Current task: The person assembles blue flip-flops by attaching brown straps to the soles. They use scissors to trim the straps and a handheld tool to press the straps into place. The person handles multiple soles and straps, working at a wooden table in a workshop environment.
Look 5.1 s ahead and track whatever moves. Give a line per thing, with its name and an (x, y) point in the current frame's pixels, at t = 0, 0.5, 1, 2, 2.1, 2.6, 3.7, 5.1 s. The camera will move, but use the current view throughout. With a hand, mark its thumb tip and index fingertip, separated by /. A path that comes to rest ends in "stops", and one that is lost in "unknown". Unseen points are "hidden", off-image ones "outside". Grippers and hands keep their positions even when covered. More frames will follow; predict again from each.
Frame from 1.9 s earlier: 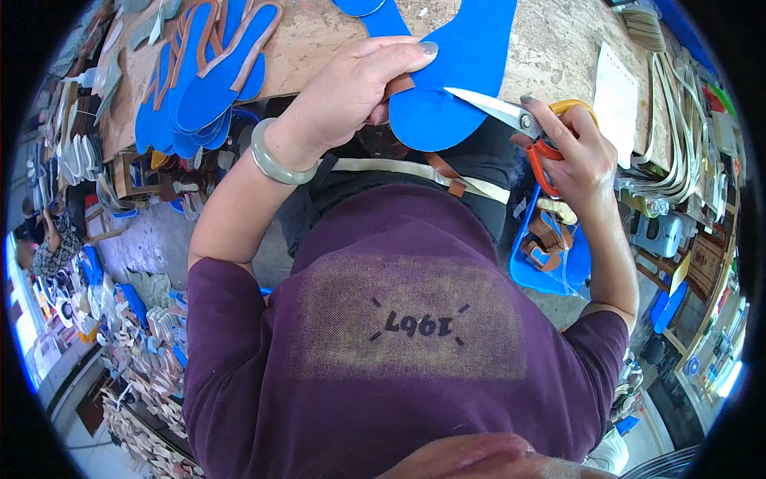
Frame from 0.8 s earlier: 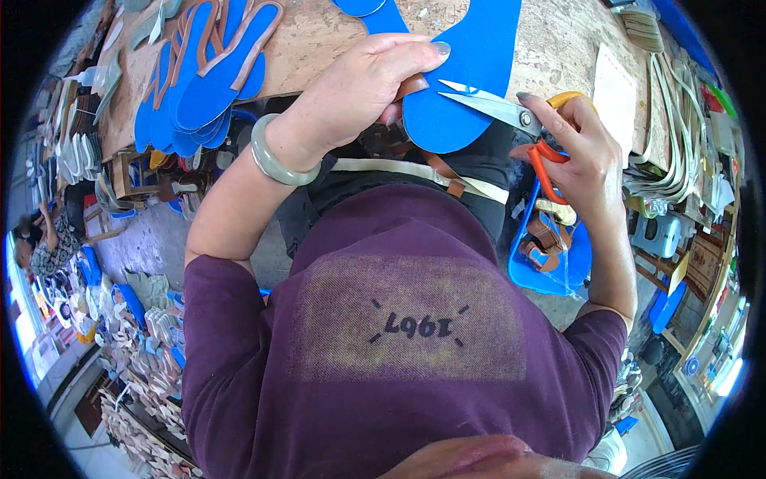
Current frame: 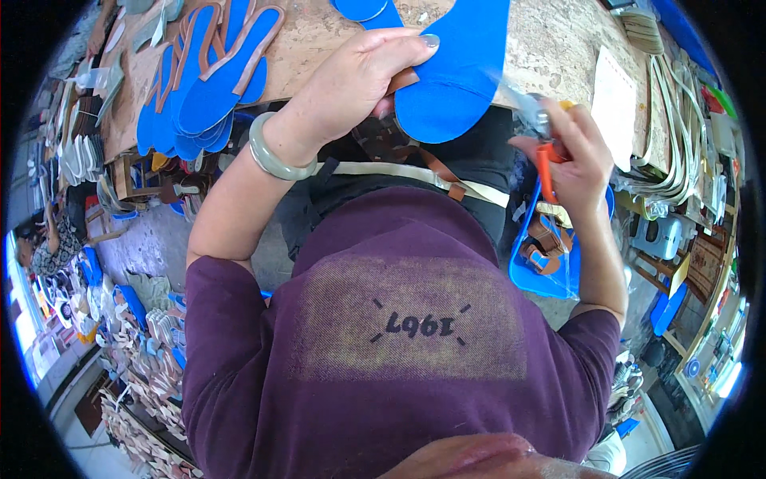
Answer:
blue insole: (462, 62) (393, 30) (412, 51) (454, 65) (452, 60) (458, 63) (605, 93) (376, 59)
scissors with orange and yellow handles: (539, 122) (535, 62) (482, 62) (586, 68) (542, 65) (557, 38) (540, 33) (540, 33)
long brown strap: (403, 80) (419, 158) (439, 168) (447, 170) (447, 170) (446, 168) (443, 59) (458, 72)
left hand: (420, 48)/(439, 46) (387, 61)/(400, 56) (438, 95)/(444, 90) (480, 120)/(480, 139) (484, 118)/(484, 137) (481, 118)/(485, 138) (406, 54)/(430, 33) (369, 39)/(420, 24)
right hand: (522, 138)/(539, 94) (531, 88)/(546, 51) (471, 97)/(480, 51) (561, 86)/(558, 39) (531, 87)/(522, 33) (541, 27)/(550, 8) (585, 126)/(594, 101) (467, 87)/(461, 60)

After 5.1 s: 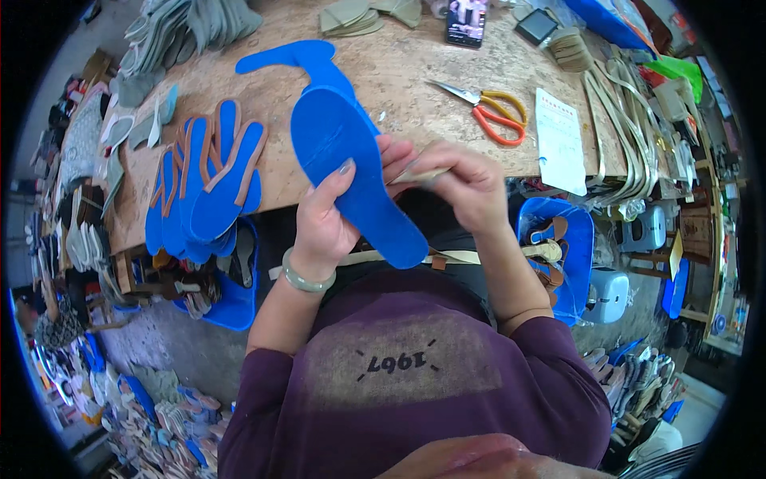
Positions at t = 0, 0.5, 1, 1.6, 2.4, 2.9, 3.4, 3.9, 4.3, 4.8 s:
blue insole: (353, 174) (354, 177) (362, 188) (356, 178) (353, 179) (361, 179) (330, 177) (313, 181) (331, 170) (308, 165)
long brown strap: (416, 171) (421, 169) (403, 170) (397, 173) (390, 178) (405, 203) (356, 172) (344, 185) (356, 160) (344, 174)
left hand: (346, 159)/(382, 135) (321, 134)/(361, 134) (312, 145)/(374, 151) (324, 153)/(356, 157) (320, 166)/(335, 141) (359, 173)/(381, 148) (319, 169)/(342, 136) (310, 181)/(333, 147) (356, 160)/(354, 141) (321, 155)/(331, 142)
right hand: (426, 182)/(417, 162) (418, 139)/(409, 125) (395, 140)/(388, 131) (397, 152)/(391, 146) (389, 163)/(386, 162) (385, 172)/(374, 174) (376, 177)/(365, 169) (363, 212)/(355, 195) (364, 185)/(366, 183) (369, 195)/(365, 188)

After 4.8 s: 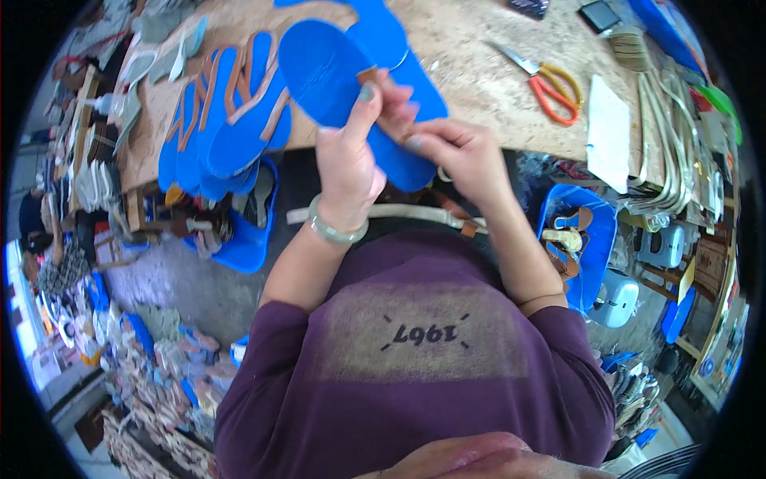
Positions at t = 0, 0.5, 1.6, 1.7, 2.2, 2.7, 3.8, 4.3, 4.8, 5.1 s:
blue insole: (349, 102) (315, 99) (428, 115) (428, 120) (405, 157) (413, 130) (399, 120) (394, 125) (383, 126) (386, 111)
long brown strap: (389, 117) (376, 119) (459, 104) (457, 105) (447, 81) (424, 57) (402, 69) (393, 92) (387, 97) (410, 100)
left hand: (367, 92)/(379, 80) (345, 95)/(362, 85) (431, 135)/(430, 118) (435, 137)/(433, 123) (447, 110)/(457, 111) (400, 59)/(434, 66) (370, 46)/(405, 61) (383, 62)/(379, 45) (365, 56)/(369, 36) (389, 75)/(410, 74)
right hand: (412, 144)/(409, 136) (412, 135)/(406, 122) (468, 99)/(455, 84) (475, 92)/(462, 76) (478, 71)/(483, 52) (454, 82)/(446, 70) (424, 105)/(416, 96) (416, 107)/(408, 97) (407, 123)/(406, 115) (433, 98)/(424, 91)

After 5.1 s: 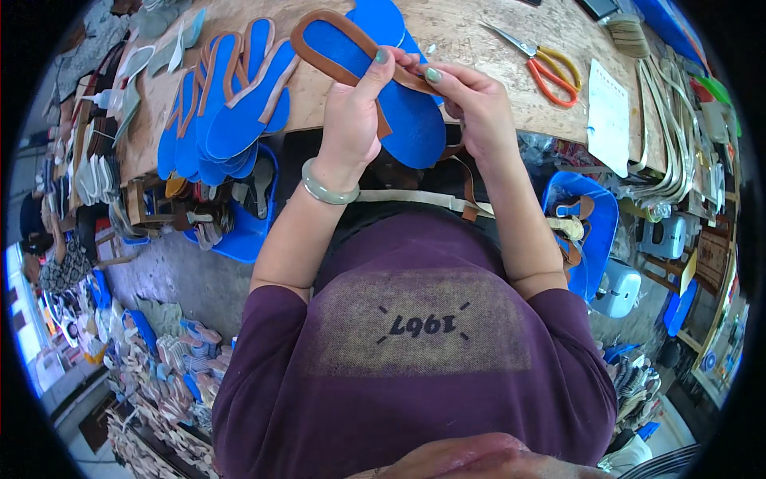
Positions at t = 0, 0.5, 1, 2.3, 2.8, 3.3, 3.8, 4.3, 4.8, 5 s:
blue insole: (383, 90) (384, 92) (361, 85) (274, 42) (320, 13) (323, 23) (354, 92) (322, 64) (343, 42) (372, 40)
scissors with orange and yellow handles: (537, 57) (537, 57) (537, 57) (537, 57) (536, 55) (553, 81) (433, 103) (447, 103) (519, 74) (541, 80)
long brown strap: (407, 79) (403, 81) (404, 97) (499, 74) (553, 9) (474, 4) (494, 18) (499, 16) (530, 13) (530, 13)
left hand: (385, 54)/(406, 54) (383, 53)/(397, 54) (401, 105)/(411, 94) (248, 72)/(254, 57) (349, 13)/(356, 10) (350, 19)/(361, 13) (385, 65)/(374, 44) (374, 60)/(371, 44) (367, 37)/(387, 18) (390, 37)/(414, 21)
right hand: (429, 77)/(421, 71) (421, 101)/(417, 94) (424, 110)/(410, 102) (722, 145)/(717, 123) (565, 74)/(554, 46) (536, 130)/(544, 76) (420, 169)/(425, 110) (434, 141)/(440, 112) (517, 80)/(515, 70) (454, 54)/(440, 55)

